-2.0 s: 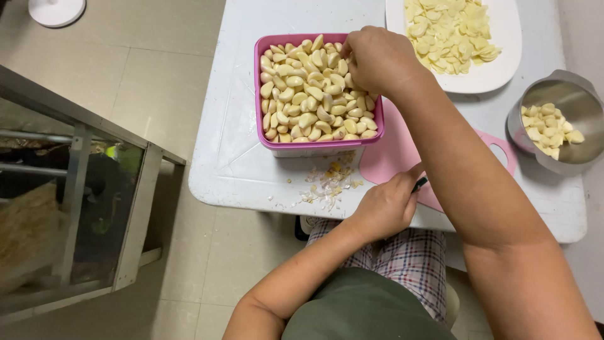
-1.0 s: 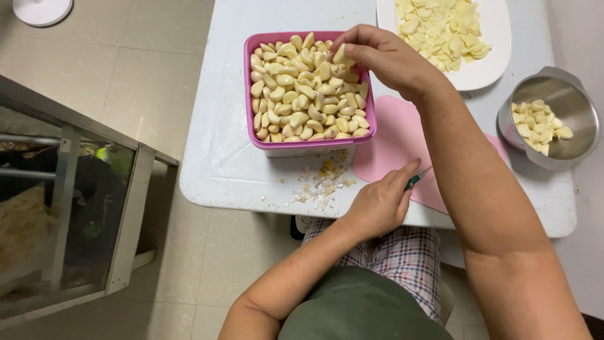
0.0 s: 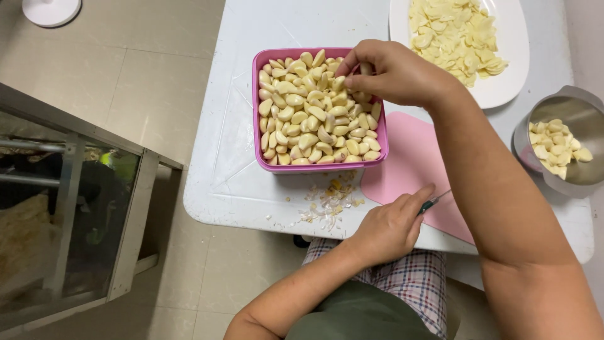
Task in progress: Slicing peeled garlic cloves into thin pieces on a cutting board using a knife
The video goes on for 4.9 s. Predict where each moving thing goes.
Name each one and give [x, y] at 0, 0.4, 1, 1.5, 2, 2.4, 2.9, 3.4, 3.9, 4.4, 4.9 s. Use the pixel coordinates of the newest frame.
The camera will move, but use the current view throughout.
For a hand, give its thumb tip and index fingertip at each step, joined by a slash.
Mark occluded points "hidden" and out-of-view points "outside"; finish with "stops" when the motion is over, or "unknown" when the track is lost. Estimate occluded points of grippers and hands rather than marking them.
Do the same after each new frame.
right hand: [346, 83]/[342, 78] [367, 63]/[352, 67] [343, 64]/[313, 66] [374, 80]/[338, 90] [344, 73]/[323, 82] [320, 67]/[313, 64] [346, 66]/[323, 81] [303, 66]/[298, 76] [355, 51]/[335, 58] [320, 73]/[308, 75] [313, 71]/[307, 74]

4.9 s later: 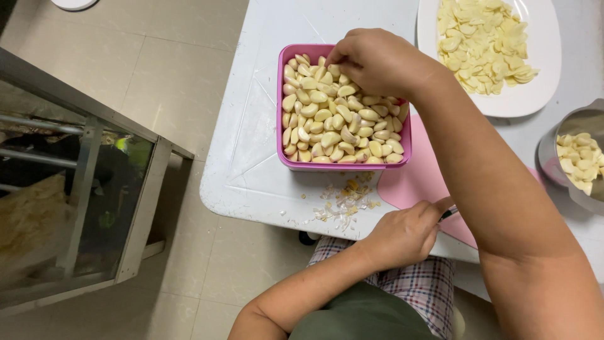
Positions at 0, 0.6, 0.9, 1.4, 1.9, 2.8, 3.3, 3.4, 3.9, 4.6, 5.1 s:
small knife with green handle: [451, 212] [451, 211] [452, 210] [471, 214] [464, 213] [468, 218] stops
rounded peeled garlic clove: hidden [371, 40] hidden hidden hidden hidden [464, 167] stops
pale garlic clove: hidden hidden hidden hidden hidden hidden [384, 91] [388, 84] [386, 92] [386, 102] [392, 132]
left hand: [433, 229]/[451, 199] [436, 227]/[451, 198] [436, 226]/[451, 197] [436, 230]/[453, 213] [435, 223]/[454, 206] [344, 130]/[354, 117] [350, 112]/[362, 92] [352, 107]/[360, 93] [380, 97]/[377, 91] [375, 100]/[375, 103] [385, 135]/[384, 138]
right hand: [338, 65]/[330, 69] [370, 44]/[369, 41] [400, 51]/[399, 35] [467, 146]/[448, 144] [453, 156]/[444, 135] [370, 130]/[368, 131] [395, 86]/[390, 86] [397, 80]/[400, 80] [395, 84]/[386, 88] [386, 119]/[382, 92] [389, 142]/[393, 120]

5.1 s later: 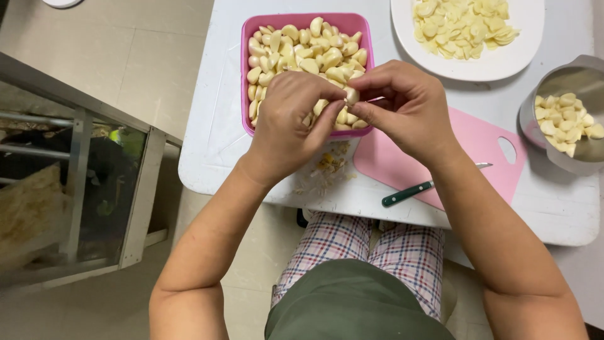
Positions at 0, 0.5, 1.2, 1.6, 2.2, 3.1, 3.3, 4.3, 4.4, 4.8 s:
pale garlic clove: [351, 95] [359, 128] [361, 153] [359, 162] [365, 153] hidden hidden hidden hidden hidden
left hand: [342, 99]/[340, 101] [348, 122]/[338, 132] [343, 151]/[341, 155] [338, 158]/[339, 160] [334, 157]/[332, 162] [292, 158]/[295, 160] [295, 167]/[296, 163] [271, 117]/[256, 100] [270, 113]/[257, 97] [284, 86]/[263, 82]
right hand: [352, 108]/[353, 84] [355, 133]/[354, 115] [361, 162]/[358, 141] [362, 168]/[355, 151] [369, 157]/[359, 141] [410, 132]/[401, 120] [367, 107]/[357, 100] [291, 95]/[295, 90] [295, 84]/[299, 85] [302, 93]/[304, 94]

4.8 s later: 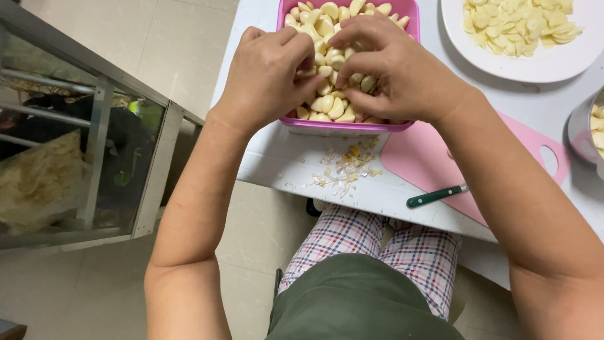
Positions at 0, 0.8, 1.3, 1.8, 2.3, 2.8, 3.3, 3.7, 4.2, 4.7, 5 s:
peeled garlic clove: hidden hidden hidden hidden hidden [370, 53] [440, 139] [453, 139] stops
left hand: [321, 74]/[300, 68] [290, 80]/[296, 71] [292, 77]/[293, 73] [289, 70]/[292, 63] [289, 68]/[291, 66] [294, 64]/[300, 43] [304, 79]/[320, 72] [371, 58]/[392, 48] [358, 48]/[370, 49] [357, 46]/[376, 26] [381, 67]/[382, 26]
right hand: [342, 84]/[343, 86] [344, 78]/[328, 74] [326, 91]/[325, 85] [308, 98]/[312, 85] [326, 97]/[325, 84] [378, 64]/[376, 44] [442, 146]/[446, 138] [459, 108]/[455, 94] [410, 80]/[402, 40] [408, 79]/[383, 44] [392, 78]/[376, 51]

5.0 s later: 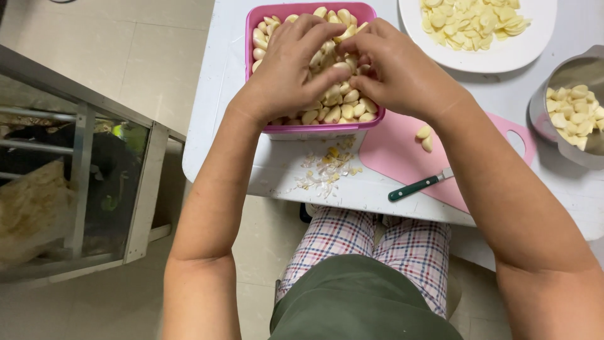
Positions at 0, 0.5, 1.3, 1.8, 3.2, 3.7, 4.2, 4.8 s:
left hand: [346, 71]/[343, 32] [326, 67]/[333, 4] [317, 54]/[322, 52] [318, 52]/[322, 51] stops
right hand: [360, 79]/[341, 56] [354, 42]/[316, 40] [371, 77]/[380, 73] [373, 72]/[372, 79] [379, 31]/[371, 35] [344, 50]/[338, 48] [360, 59]/[348, 51] [360, 69]/[348, 56]

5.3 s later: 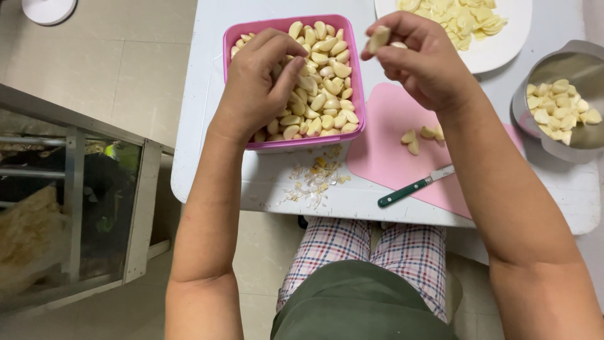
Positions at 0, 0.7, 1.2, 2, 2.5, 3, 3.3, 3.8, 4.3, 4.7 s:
small knife with green handle: [428, 179] [433, 177] [398, 182] [375, 202] [377, 203] [374, 197] [368, 202] [372, 208] [377, 208] [344, 199]
plump peeled garlic clove: [398, 46] [491, 164] [451, 184] hidden hidden hidden hidden hidden hidden [442, 187]
peeled garlic clove: [379, 38] [465, 148] [429, 174] [404, 175] [403, 175] [409, 176] [420, 183] [401, 177] [401, 177] [459, 171]
left hand: [299, 58]/[300, 59] [392, 206]/[398, 198] [369, 222]/[377, 196] [352, 246]/[364, 211] [355, 248]/[367, 211] [348, 243]/[363, 206] [342, 248]/[356, 212] [348, 256]/[361, 217] [354, 259]/[366, 217] [326, 230]/[334, 197]
right hand: [377, 55]/[372, 37] [463, 156]/[466, 133] [429, 183]/[433, 168] [399, 181]/[408, 172] [397, 181]/[407, 172] [407, 183]/[411, 172] [416, 190]/[421, 179] [399, 177]/[405, 179] [398, 179]/[406, 177] [460, 177]/[461, 166]

